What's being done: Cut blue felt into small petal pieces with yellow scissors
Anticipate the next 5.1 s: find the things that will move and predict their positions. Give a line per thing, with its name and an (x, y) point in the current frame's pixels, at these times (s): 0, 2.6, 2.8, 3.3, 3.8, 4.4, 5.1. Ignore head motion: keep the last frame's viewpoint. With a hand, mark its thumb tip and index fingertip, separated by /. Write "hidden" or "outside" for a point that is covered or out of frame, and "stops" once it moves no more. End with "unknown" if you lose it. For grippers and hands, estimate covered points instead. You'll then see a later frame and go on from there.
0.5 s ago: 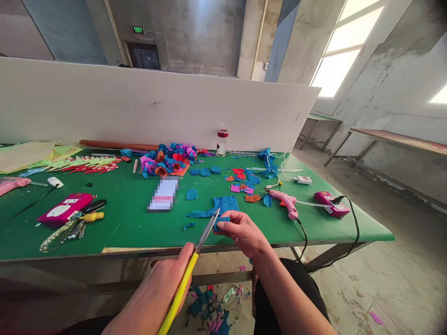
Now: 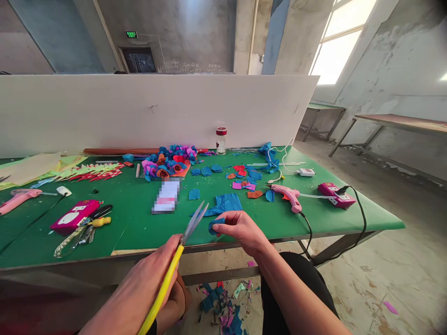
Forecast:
scissors with yellow and red handles: (179, 250) (143, 222) (136, 217) stops
small blue felt petal: (215, 226) (235, 199) (235, 200) (227, 182) (195, 164) (208, 169) (208, 169)
left hand: (173, 266)/(181, 244) (167, 209)/(161, 209) (222, 196)/(219, 196) (231, 176)/(226, 178) (196, 153)/(193, 154) (206, 176)/(207, 177) (222, 205)/(220, 207)
right hand: (212, 227)/(214, 227) (236, 203)/(240, 200) (237, 202)/(239, 201) (240, 174)/(232, 184) (233, 187)/(231, 198) (262, 175)/(254, 183) (243, 204)/(239, 182)

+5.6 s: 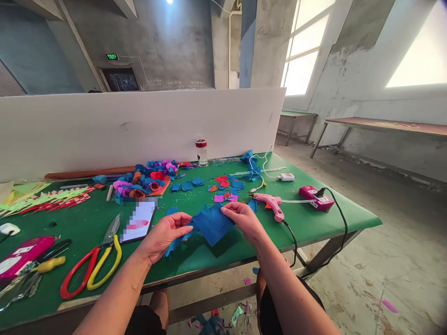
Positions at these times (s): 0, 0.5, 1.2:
large blue felt piece: (211, 224) (211, 229) (193, 204)
left hand: (196, 228)/(194, 221) (193, 224)/(206, 216) (185, 209)/(183, 211)
right hand: (220, 208)/(222, 214) (218, 213)/(219, 218) (209, 220)/(214, 224)

